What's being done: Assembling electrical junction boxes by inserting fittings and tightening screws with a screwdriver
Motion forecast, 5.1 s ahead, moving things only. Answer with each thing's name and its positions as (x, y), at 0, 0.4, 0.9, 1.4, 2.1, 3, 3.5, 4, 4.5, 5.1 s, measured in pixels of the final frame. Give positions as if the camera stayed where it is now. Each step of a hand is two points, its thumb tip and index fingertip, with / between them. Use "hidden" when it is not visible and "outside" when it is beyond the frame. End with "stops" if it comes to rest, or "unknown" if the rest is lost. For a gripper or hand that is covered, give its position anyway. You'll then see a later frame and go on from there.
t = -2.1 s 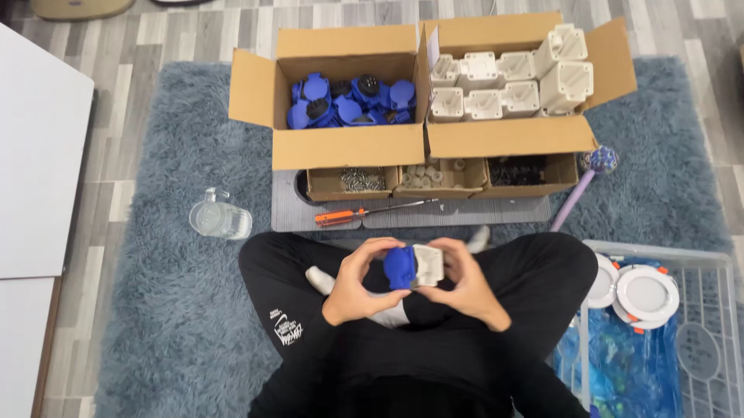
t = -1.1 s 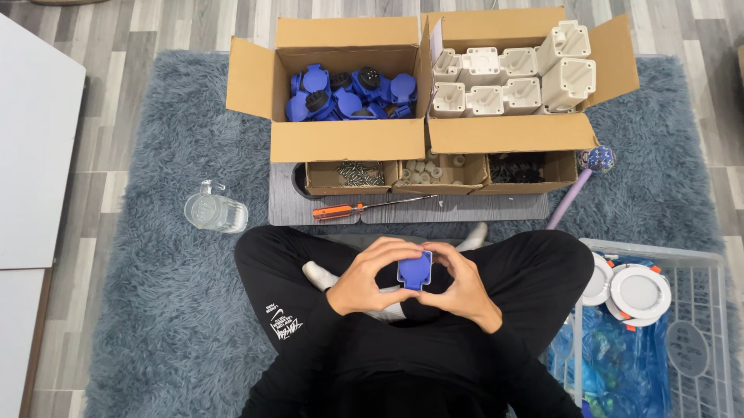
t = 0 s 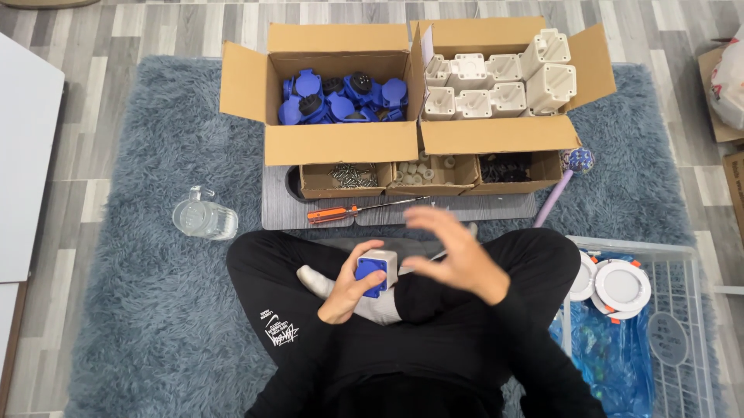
blue socket cover with flip lid: (371, 276) (372, 281) (376, 283) (377, 280) (366, 268) (375, 278) (385, 285) (355, 278) (324, 280) (316, 274)
white junction box base: (386, 264) (390, 268) (390, 268) (392, 267) (385, 261) (380, 259) (380, 264) (351, 259) (330, 263) (332, 256)
orange-handled screwdriver: (353, 210) (353, 210) (353, 210) (353, 210) (353, 210) (353, 210) (353, 210) (353, 210) (343, 210) (370, 216)
small whitish rubber fitting: hidden hidden hidden hidden (413, 253) (401, 267) (393, 256) hidden hidden hidden
left hand: (387, 273)/(381, 242) (389, 276)/(386, 248) (386, 283)/(376, 258) (383, 272)/(382, 251) (362, 247)/(379, 244) (390, 267)/(386, 249) (405, 281)/(378, 252) (367, 270)/(348, 249) (331, 271)/(325, 259) (344, 277)/(314, 252)
right hand: (403, 262)/(407, 224) (410, 177)/(420, 177) (422, 170)/(429, 162) (428, 171)/(427, 157) (418, 258)/(410, 247) (402, 273)/(400, 265) (395, 257)/(388, 256) (366, 239)/(364, 236) (347, 213)/(344, 200) (371, 219)/(363, 207)

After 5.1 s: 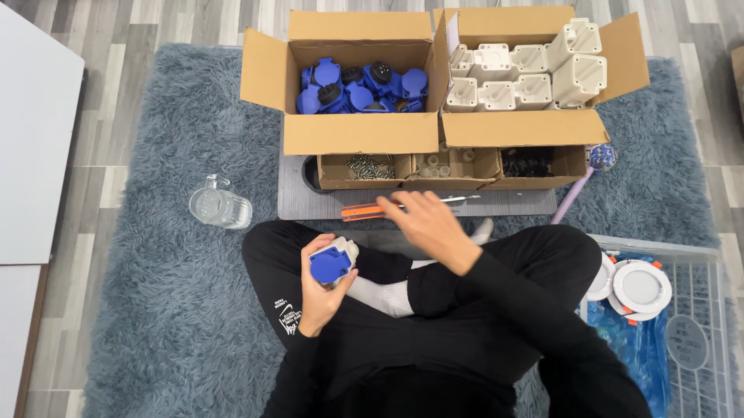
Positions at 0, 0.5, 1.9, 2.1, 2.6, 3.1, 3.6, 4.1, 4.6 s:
blue socket cover with flip lid: (329, 266) (394, 216) (412, 206) stops
white junction box base: (345, 248) (394, 231) (408, 218) stops
orange-handled screwdriver: (386, 209) (513, 180) (474, 151) (460, 154) (436, 159) (436, 154) (432, 154) (435, 160) (437, 152)
left hand: (357, 270)/(328, 244) (409, 233)/(393, 200) (419, 227)/(410, 193) stops
right hand: (387, 212)/(379, 200) (506, 191)/(531, 147) (474, 150)/(524, 102) (457, 155)/(499, 103) (438, 156)/(442, 100) (418, 150)/(429, 100) (422, 157)/(417, 110) (448, 155)/(413, 118) (415, 147)/(421, 110)

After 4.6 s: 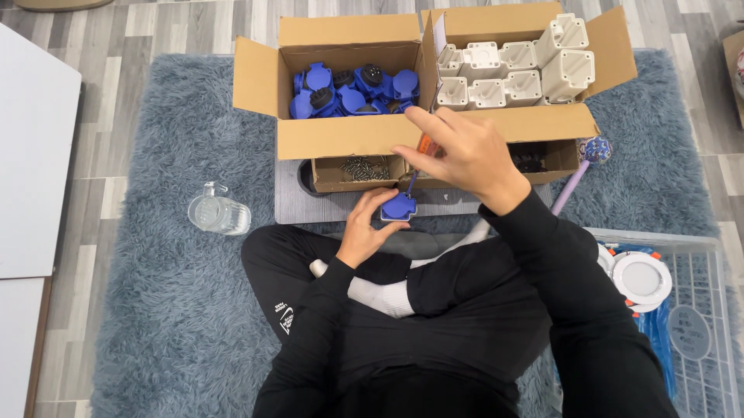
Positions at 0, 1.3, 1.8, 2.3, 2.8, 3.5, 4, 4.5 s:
orange-handled screwdriver: (422, 152) (416, 156) (418, 165) (424, 160) (421, 158) (418, 159) (417, 171) (416, 162)
right hand: (399, 147)/(403, 110) (409, 164)/(392, 118) (434, 165)/(397, 119) (400, 161)/(402, 122) (417, 166)/(397, 120) (424, 166)/(399, 120) (435, 176)/(403, 134) (400, 151)/(399, 118)

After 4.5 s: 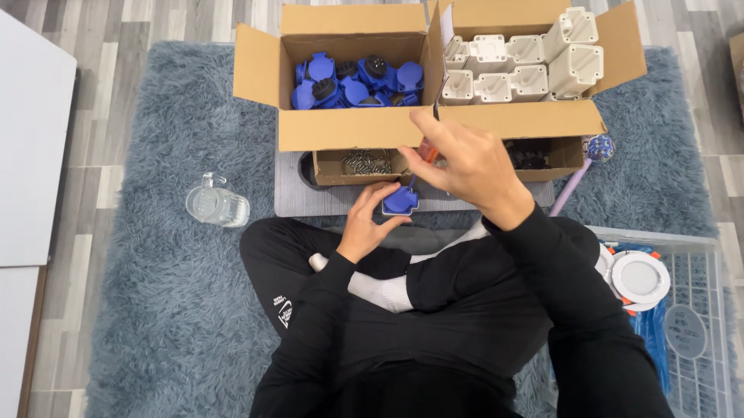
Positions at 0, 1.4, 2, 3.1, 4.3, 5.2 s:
orange-handled screwdriver: (423, 157) (427, 150) (407, 159) (456, 151) (461, 150) (481, 156)
small metal screw: hidden hidden hidden (365, 158) (369, 155) (401, 188)
left hand: (411, 219)/(399, 183) (406, 219)/(398, 185) (417, 215)/(393, 186) (366, 167)/(354, 148) (366, 154)/(367, 154) (398, 192)/(401, 184)
right hand: (406, 145)/(408, 111) (440, 148)/(468, 120) (411, 160)/(428, 142) (487, 145)/(512, 130) (493, 144)/(519, 128) (506, 146)/(552, 92)

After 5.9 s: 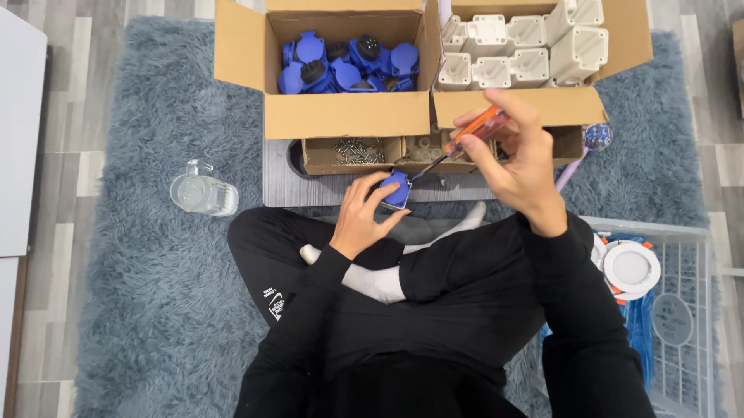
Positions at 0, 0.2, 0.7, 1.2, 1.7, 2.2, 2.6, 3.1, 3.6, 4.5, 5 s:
orange-handled screwdriver: (455, 146) (445, 152) (433, 145) (429, 151) (432, 148) (430, 151) (430, 153) (434, 152) (428, 154) (428, 151) (426, 161)
right hand: (462, 138)/(488, 89) (452, 148)/(467, 96) (421, 144)/(429, 93) (439, 153)/(428, 100) (416, 146)/(416, 98) (437, 161)/(420, 112) (434, 157)/(420, 108) (412, 143)/(422, 100) (434, 162)/(417, 111) (419, 152)/(413, 106) (440, 165)/(409, 113)

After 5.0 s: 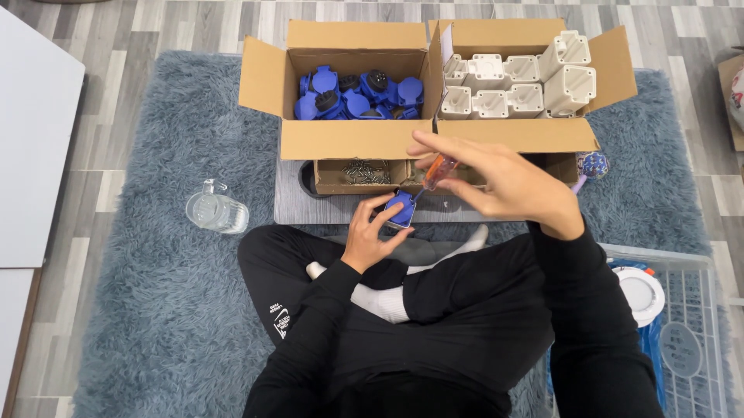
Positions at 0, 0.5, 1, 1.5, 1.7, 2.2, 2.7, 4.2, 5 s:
orange-handled screwdriver: (431, 179) (431, 178) (428, 173) (429, 174) (432, 177) (455, 168) (418, 170) (473, 172) (472, 182)
left hand: (410, 226)/(404, 203) (410, 225)/(403, 202) (410, 225)/(403, 202) (410, 225)/(403, 202) (410, 224)/(403, 203) (408, 226)/(402, 202) (408, 226)/(408, 199) (377, 169)/(378, 161) (375, 177)/(379, 170)
right hand: (444, 183)/(415, 135) (416, 173)/(414, 138) (419, 175)/(411, 136) (426, 185)/(424, 143) (423, 188)/(438, 144) (472, 163)/(516, 130) (424, 180)/(446, 170) (503, 170)/(528, 164) (504, 181)/(531, 174)

